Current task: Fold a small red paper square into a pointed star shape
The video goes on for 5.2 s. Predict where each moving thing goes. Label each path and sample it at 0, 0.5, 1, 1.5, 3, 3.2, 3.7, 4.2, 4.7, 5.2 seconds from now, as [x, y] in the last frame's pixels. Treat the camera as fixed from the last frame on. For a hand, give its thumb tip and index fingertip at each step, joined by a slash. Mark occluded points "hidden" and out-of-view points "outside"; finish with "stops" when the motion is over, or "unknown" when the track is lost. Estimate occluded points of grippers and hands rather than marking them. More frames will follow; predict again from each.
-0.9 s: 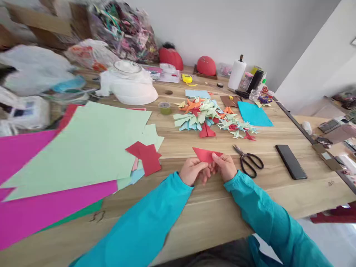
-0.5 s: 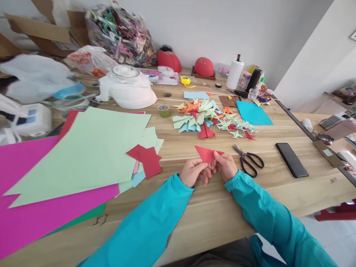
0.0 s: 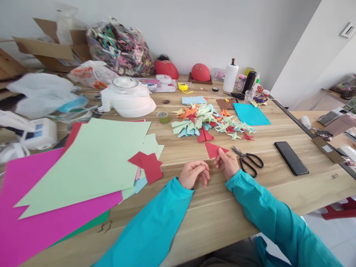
small red folded paper: [214, 151] [206, 161] [210, 168] [211, 166] [215, 169] [214, 169] [213, 168] [209, 166] stops
left hand: [208, 167]/[209, 170] [204, 157]/[201, 161] [213, 167]/[207, 168] [211, 164]/[207, 163] [209, 163]/[210, 159] [209, 163]/[210, 161] [209, 164]/[210, 161] [207, 163]/[208, 160] stops
right hand: [219, 149]/[216, 161] [206, 167]/[209, 170] [211, 159]/[213, 166] [212, 156]/[214, 163] [213, 165]/[212, 162] [210, 168]/[210, 165] [210, 167]/[210, 164] [210, 164]/[209, 162] [210, 164]/[208, 167] [212, 161]/[209, 165]

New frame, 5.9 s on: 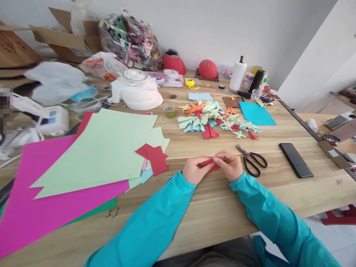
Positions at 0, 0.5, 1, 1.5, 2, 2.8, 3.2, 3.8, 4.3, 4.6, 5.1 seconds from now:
small red folded paper: [211, 163] [209, 161] [208, 161] [208, 161] [213, 164] [212, 159] [214, 156] [216, 159] [219, 157] [218, 158] [213, 156]
left hand: [216, 163]/[217, 163] [215, 162]/[215, 161] [213, 161]/[214, 161] [214, 162]/[214, 161] [213, 159]/[216, 160] [214, 161]/[206, 143] [216, 164]/[214, 152] [218, 168]/[216, 151] [219, 171]/[217, 151] [215, 161]/[217, 156] [210, 157]/[211, 152]
right hand: [214, 159]/[214, 160] [214, 160]/[214, 158] [215, 161]/[215, 162] [215, 161]/[216, 162] [216, 157]/[217, 157] [215, 155]/[213, 156] [217, 153]/[214, 155] [220, 151]/[218, 154] [224, 147]/[221, 151] [222, 149]/[219, 152] [221, 152]/[216, 151]

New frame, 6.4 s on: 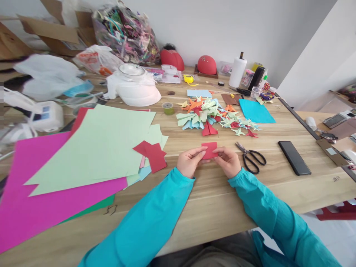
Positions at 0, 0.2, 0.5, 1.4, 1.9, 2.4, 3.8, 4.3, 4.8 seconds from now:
left hand: [207, 152]/[207, 147] [209, 155]/[209, 147] [209, 154]/[209, 149] [213, 157]/[212, 154] [214, 159]/[212, 158] [212, 158]/[212, 155] [217, 159]/[216, 158] [217, 162]/[217, 161] [217, 163]/[217, 161]
right hand: [214, 157]/[213, 153] [214, 157]/[213, 155] [214, 155]/[212, 153] [215, 154]/[217, 152] [216, 153]/[218, 153] [216, 152]/[219, 151] [216, 152]/[222, 147] [217, 152]/[222, 146] [217, 150]/[218, 150]

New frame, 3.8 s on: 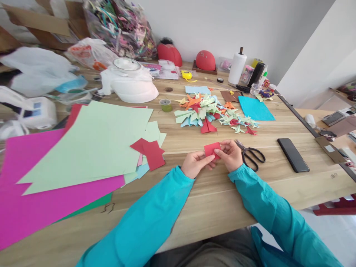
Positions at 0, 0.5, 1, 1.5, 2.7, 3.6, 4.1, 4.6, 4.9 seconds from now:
left hand: [215, 157]/[215, 156] [216, 159]/[215, 159] [216, 161]/[216, 159] [217, 164]/[216, 160] [218, 162]/[211, 165] [217, 159]/[216, 163] [217, 160]/[215, 164] [218, 162]/[216, 166] [218, 163]/[215, 167]
right hand: [215, 150]/[220, 145] [215, 149]/[221, 144] [216, 148]/[217, 148] [217, 146]/[219, 153] [217, 146]/[216, 154] [215, 148]/[216, 156] [212, 151]/[216, 158] [209, 155]/[217, 160] [212, 151]/[216, 161]

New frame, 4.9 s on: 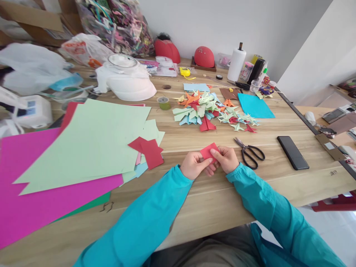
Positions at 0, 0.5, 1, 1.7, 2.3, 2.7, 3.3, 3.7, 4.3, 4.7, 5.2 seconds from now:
left hand: [217, 161]/[215, 165] [216, 163]/[217, 161] [215, 164]/[217, 159] [216, 158]/[217, 160] [216, 157]/[213, 159] [214, 158]/[215, 158] [210, 150]/[208, 152] [212, 151]/[209, 156] [210, 148]/[209, 158] [205, 146]/[206, 152] [204, 146]/[204, 151]
right hand: [211, 149]/[215, 159] [217, 144]/[218, 156] [218, 143]/[218, 154] [215, 145]/[217, 156] [211, 150]/[214, 158] [215, 145]/[217, 155] [210, 155]/[209, 154] [208, 155]/[206, 156] [208, 158]/[207, 160] [208, 159]/[208, 162] [210, 154]/[207, 158]

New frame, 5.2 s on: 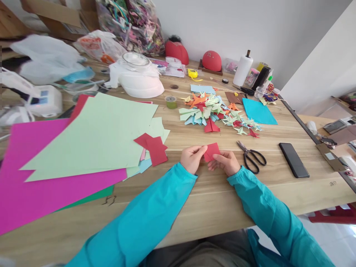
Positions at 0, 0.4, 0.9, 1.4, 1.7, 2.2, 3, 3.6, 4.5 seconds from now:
left hand: [207, 147]/[207, 152] [205, 146]/[205, 152] [211, 149]/[209, 147] [209, 146]/[210, 144] [209, 146]/[210, 145] [210, 148]/[212, 148] [207, 145]/[207, 144] [212, 148]/[212, 148] [214, 151]/[214, 152]
right hand: [213, 156]/[209, 159] [210, 157]/[209, 162] [218, 148]/[210, 158] [219, 147]/[210, 156] [212, 153]/[210, 154] [209, 158]/[212, 154] [213, 156]/[209, 149] [211, 154]/[212, 151] [210, 156]/[211, 160]

